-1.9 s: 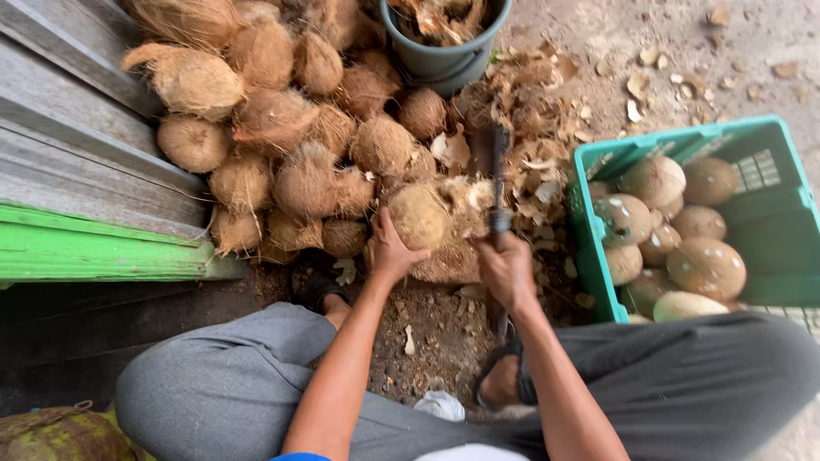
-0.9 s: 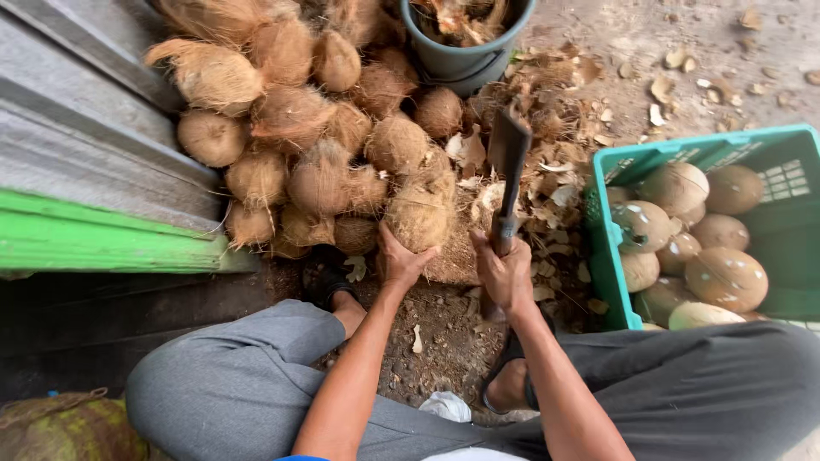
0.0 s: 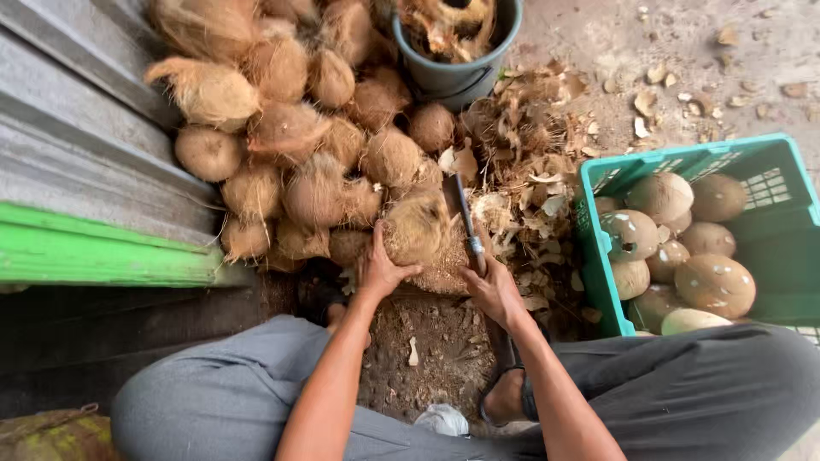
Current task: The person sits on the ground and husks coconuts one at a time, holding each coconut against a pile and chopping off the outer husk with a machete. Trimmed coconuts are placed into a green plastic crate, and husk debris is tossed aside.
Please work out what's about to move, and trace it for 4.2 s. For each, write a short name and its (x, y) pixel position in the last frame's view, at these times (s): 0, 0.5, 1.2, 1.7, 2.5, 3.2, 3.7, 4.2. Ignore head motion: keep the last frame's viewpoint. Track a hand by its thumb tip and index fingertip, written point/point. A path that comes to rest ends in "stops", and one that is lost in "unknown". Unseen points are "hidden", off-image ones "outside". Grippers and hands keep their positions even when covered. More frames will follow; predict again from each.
fibrous tan coconut: (415, 228) (427, 233) (411, 240) (417, 235) (420, 238) (416, 238) (411, 239) (397, 251)
wooden-handled machete: (475, 246) (480, 250) (467, 256) (480, 264) (523, 241) (474, 271) (462, 269) (482, 248)
left hand: (424, 264)/(377, 213) (446, 224)/(394, 217) (404, 216)/(377, 214) (407, 208)/(398, 225) (411, 212)/(399, 222) (396, 210)/(392, 230) (383, 207)/(383, 232) (357, 227)/(361, 249)
right hand: (460, 264)/(467, 269) (469, 269)/(476, 276) (454, 275)/(465, 288) (463, 273)/(471, 291) (491, 259)/(493, 281) (455, 280)/(473, 275) (446, 282)/(452, 294) (469, 268)/(479, 282)

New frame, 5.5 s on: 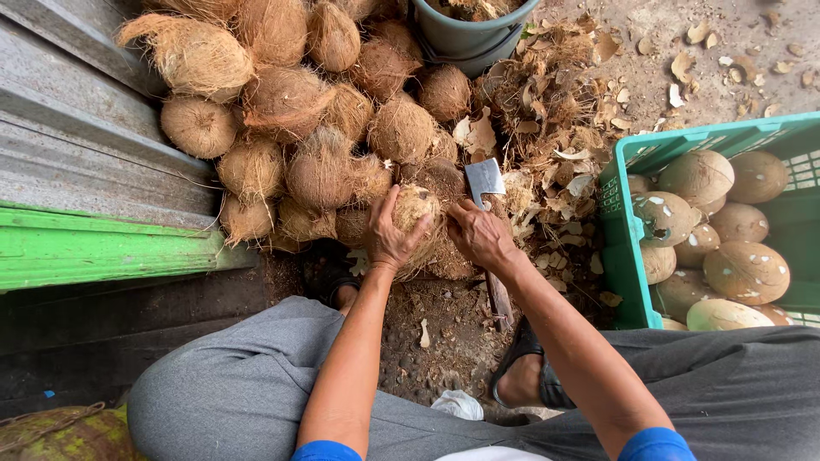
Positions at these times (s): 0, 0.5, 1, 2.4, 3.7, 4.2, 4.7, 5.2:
fibrous tan coconut: (413, 223) (418, 221) (422, 219) (425, 215) (431, 214) (424, 220) (410, 222) (414, 219)
wooden-handled machete: (488, 218) (488, 218) (488, 218) (484, 251) (511, 245) (478, 250) (503, 239) (466, 247)
left hand: (428, 216)/(395, 186) (433, 204)/(401, 180) (433, 197)/(395, 182) (407, 183)/(371, 193) (416, 171)/(399, 173) (414, 183)/(406, 184) (381, 200)/(384, 206) (384, 192)/(389, 195)
right hand: (452, 223)/(456, 222) (479, 346)/(488, 353) (543, 57)/(567, 19) (478, 269)/(483, 276) (475, 265)/(478, 273) (461, 273)/(469, 280) (476, 262)/(483, 279) (471, 278)/(468, 280)

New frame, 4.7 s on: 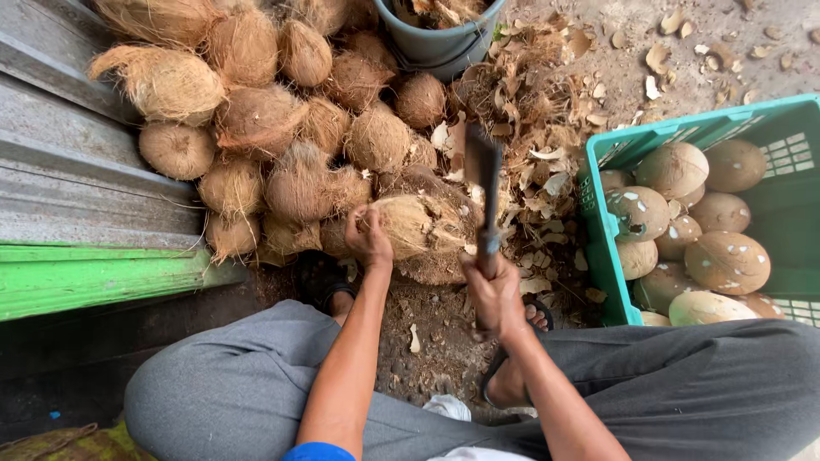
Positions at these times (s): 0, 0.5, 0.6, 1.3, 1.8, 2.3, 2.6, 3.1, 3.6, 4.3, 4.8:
wooden-handled machete: (488, 239) (456, 249) (453, 255) (452, 253) (487, 229) (485, 225) (449, 256) (459, 247) (474, 239) (452, 264) (454, 261)
left hand: (369, 207)/(374, 212) (371, 199)/(377, 202) (384, 192)/(378, 209) (352, 196)/(360, 204) (369, 198)/(365, 215) (372, 203)/(363, 213) (385, 208)/(372, 210) (376, 201)/(370, 209) (380, 200)/(371, 211) (387, 201)/(377, 207) (382, 200)/(374, 204)
right hand: (464, 263)/(471, 280) (463, 279)/(460, 281) (457, 277)/(454, 278) (449, 282)/(452, 289) (460, 259)/(470, 280) (462, 257)/(467, 275) (454, 284)/(452, 288) (456, 276)/(461, 288) (459, 269)/(464, 283) (444, 286)/(452, 292) (446, 293)/(452, 299)

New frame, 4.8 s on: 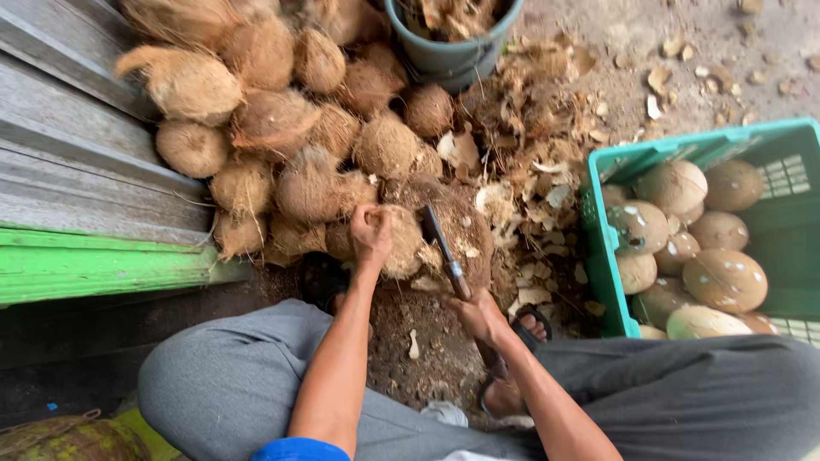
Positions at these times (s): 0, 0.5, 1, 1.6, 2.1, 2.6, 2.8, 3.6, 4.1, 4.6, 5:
wooden-handled machete: (455, 269) (457, 265) (460, 261) (483, 249) (486, 259) (478, 259) (456, 267) (472, 209) (472, 209) (472, 209) (488, 206)
clump of brown husk scraps: hidden hidden hidden hidden hidden hidden (443, 272) (443, 272) (447, 281) outside hidden
right hand: (446, 301)/(451, 307) (448, 289)/(457, 300) (451, 286)/(461, 297) (459, 275)/(465, 291) (458, 275)/(466, 294) (457, 278)/(464, 291) (453, 300)/(458, 306) (454, 238)/(469, 225) (453, 293)/(457, 283) outside (493, 212)/(516, 185)

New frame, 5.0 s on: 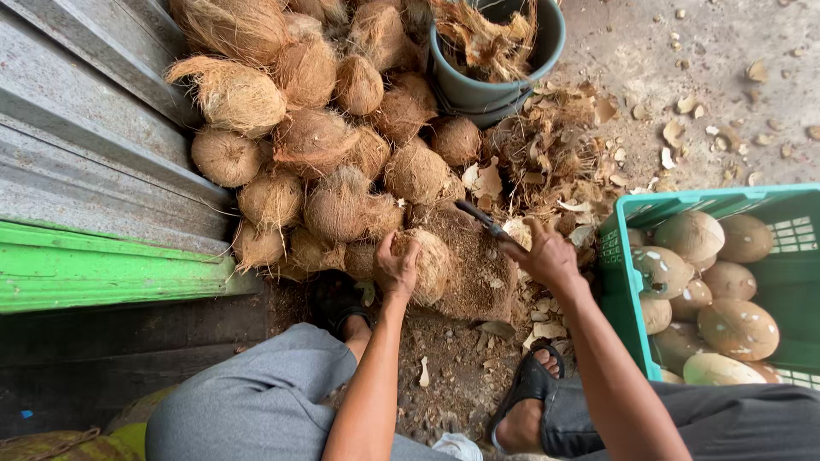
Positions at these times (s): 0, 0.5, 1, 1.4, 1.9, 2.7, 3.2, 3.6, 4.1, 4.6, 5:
fibrous tan coconut: (420, 265) (410, 254) (413, 243) (422, 247) (423, 253) (426, 254) (428, 255) (421, 258) (428, 252) stops
wooden-handled machete: (505, 238) (516, 259) (477, 282) (497, 276) (524, 272) (493, 285) (497, 284) (477, 283) (512, 276) (533, 288) (515, 290)
left hand: (414, 239)/(393, 231) (420, 234)/(387, 219) (431, 263)/(378, 213) (425, 232)/(398, 209) (404, 221)/(402, 232) (415, 223)/(405, 231) (417, 227)/(410, 230) (408, 230)/(405, 234) (416, 220)/(410, 239) (422, 221)/(421, 233) (426, 222)/(424, 232)
right hand: (505, 243)/(529, 219) (502, 284)/(507, 278) (471, 306)/(483, 289) (481, 299)/(489, 290) (497, 303)/(499, 307) (475, 307)/(482, 322) (478, 308)/(479, 314) (470, 308)/(474, 311) (486, 301)/(495, 315) (492, 300)/(494, 317) (485, 302)/(487, 314)

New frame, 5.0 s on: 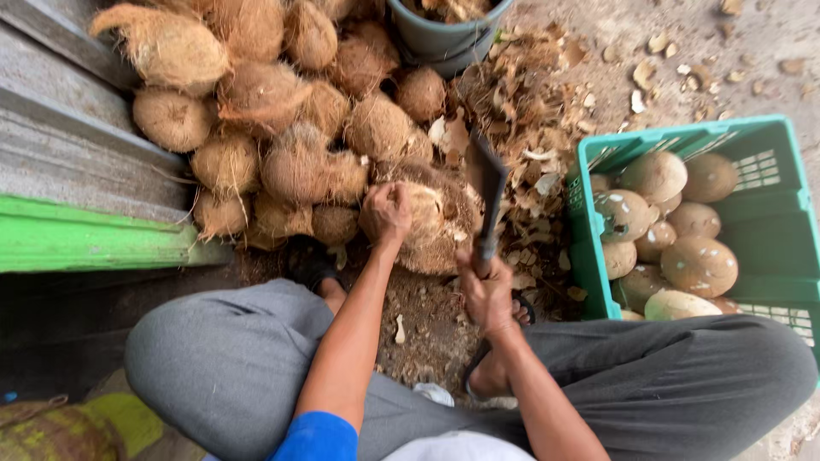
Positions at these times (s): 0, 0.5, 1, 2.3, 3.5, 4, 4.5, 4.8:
wooden-handled machete: (486, 245) (465, 237) (470, 241) (480, 250) (470, 245) (471, 260) (472, 242) (452, 251)
left hand: (400, 185)/(400, 196) (402, 186)/(397, 204) (399, 182)/(394, 196) (393, 176)/(388, 194) (383, 181)/(384, 200) (384, 181)/(388, 197) stops

